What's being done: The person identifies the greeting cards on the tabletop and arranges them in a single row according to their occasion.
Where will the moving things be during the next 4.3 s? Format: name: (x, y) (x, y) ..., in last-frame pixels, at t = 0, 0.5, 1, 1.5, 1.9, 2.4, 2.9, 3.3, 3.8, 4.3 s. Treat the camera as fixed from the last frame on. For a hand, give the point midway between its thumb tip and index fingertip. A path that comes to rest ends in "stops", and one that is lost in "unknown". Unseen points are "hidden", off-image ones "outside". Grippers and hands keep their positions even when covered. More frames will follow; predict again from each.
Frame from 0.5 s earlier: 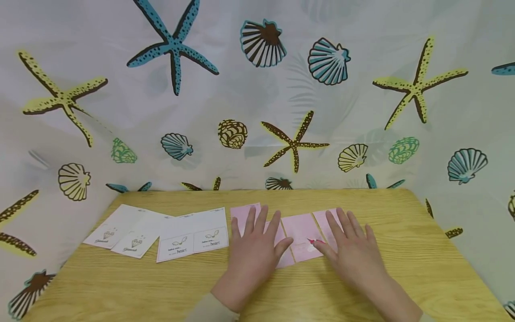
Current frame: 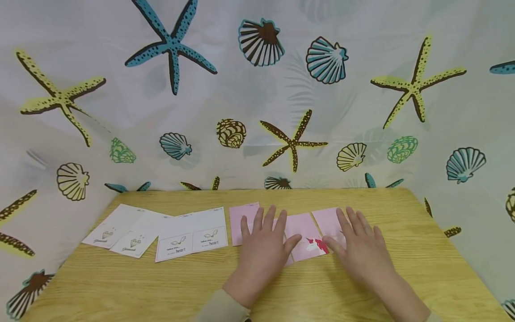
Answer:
left hand: (276, 217) (284, 218) (294, 220) (301, 223) (305, 225) (305, 229) (306, 234) stops
right hand: (310, 217) (319, 213) (328, 210) (332, 211) (332, 213) (332, 217) stops

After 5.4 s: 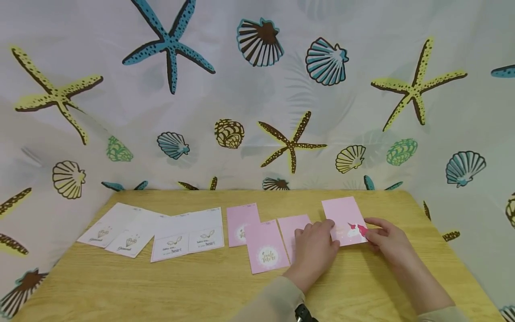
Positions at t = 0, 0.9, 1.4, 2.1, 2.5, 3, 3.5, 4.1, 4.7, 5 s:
pink unicorn greeting card: (345, 221) (373, 218) (380, 219) (385, 218) (387, 222) (386, 222) (384, 223) (391, 222) stops
left hand: (315, 225) (343, 225) (349, 228) (355, 234) (359, 236) (359, 233) (341, 229) (338, 231) (327, 227) (314, 224)
right hand: (341, 219) (367, 216) (373, 218) (379, 220) (380, 221) (377, 221) (357, 229) (358, 234) (363, 229) (355, 223)

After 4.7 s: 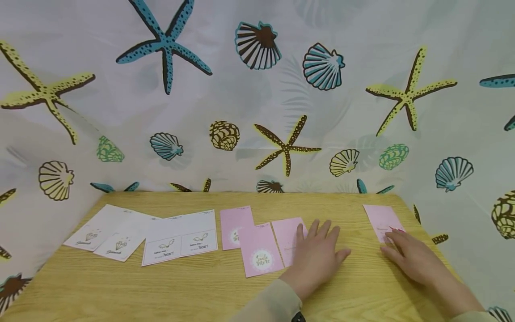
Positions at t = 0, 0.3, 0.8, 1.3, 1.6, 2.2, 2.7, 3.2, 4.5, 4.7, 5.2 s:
pink unicorn greeting card: (293, 241) (293, 241) (293, 241) (293, 241) (293, 241) (293, 241) (293, 241) (295, 241) (305, 225) (313, 222) (332, 218)
left hand: (321, 230) (308, 227) (282, 226) (266, 231) (265, 235) (265, 241) (266, 245) (266, 245) (274, 234) (280, 228) (297, 225)
right hand: (356, 231) (348, 226) (327, 223) (307, 226) (299, 228) (294, 232) (294, 234) (295, 234) (302, 225) (308, 222) (326, 220)

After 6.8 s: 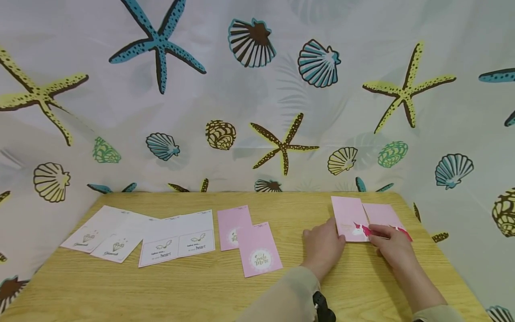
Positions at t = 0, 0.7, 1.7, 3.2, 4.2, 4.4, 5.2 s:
left hand: (319, 223) (319, 228) (326, 237) (276, 223) (232, 241) (232, 244) (231, 247)
right hand: (344, 223) (343, 226) (337, 230) (301, 223) (267, 232) (264, 233) (260, 237)

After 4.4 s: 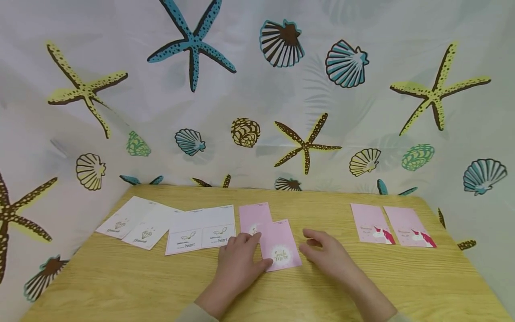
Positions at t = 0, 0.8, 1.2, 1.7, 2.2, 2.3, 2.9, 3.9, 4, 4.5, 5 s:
pink greeting card with gold lettering in a white circle: (279, 245) (279, 245) (279, 245) (280, 243) (281, 242) (282, 239) (285, 231) (321, 224) (326, 223) (337, 219) (339, 219)
left hand: (252, 238) (252, 241) (252, 242) (252, 242) (252, 242) (252, 241) (255, 232) (287, 223) (291, 221) (302, 218) (306, 220)
right hand: (285, 230) (280, 233) (281, 231) (280, 232) (279, 236) (280, 235) (284, 229) (317, 223) (321, 222) (332, 217) (333, 219)

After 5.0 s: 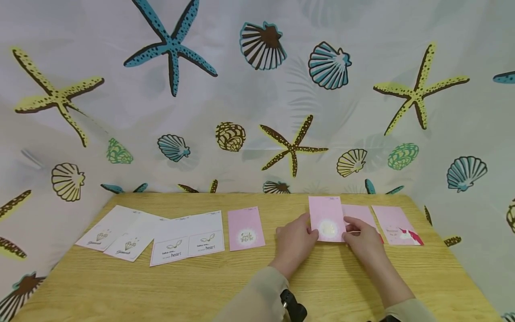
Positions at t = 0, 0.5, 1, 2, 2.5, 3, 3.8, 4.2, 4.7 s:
left hand: (295, 221) (294, 220) (294, 221) (294, 221) (297, 223) (294, 221) (243, 217) (223, 223) (223, 228)
right hand: (322, 220) (319, 224) (318, 226) (318, 228) (315, 230) (315, 228) (287, 218) (267, 218) (252, 221)

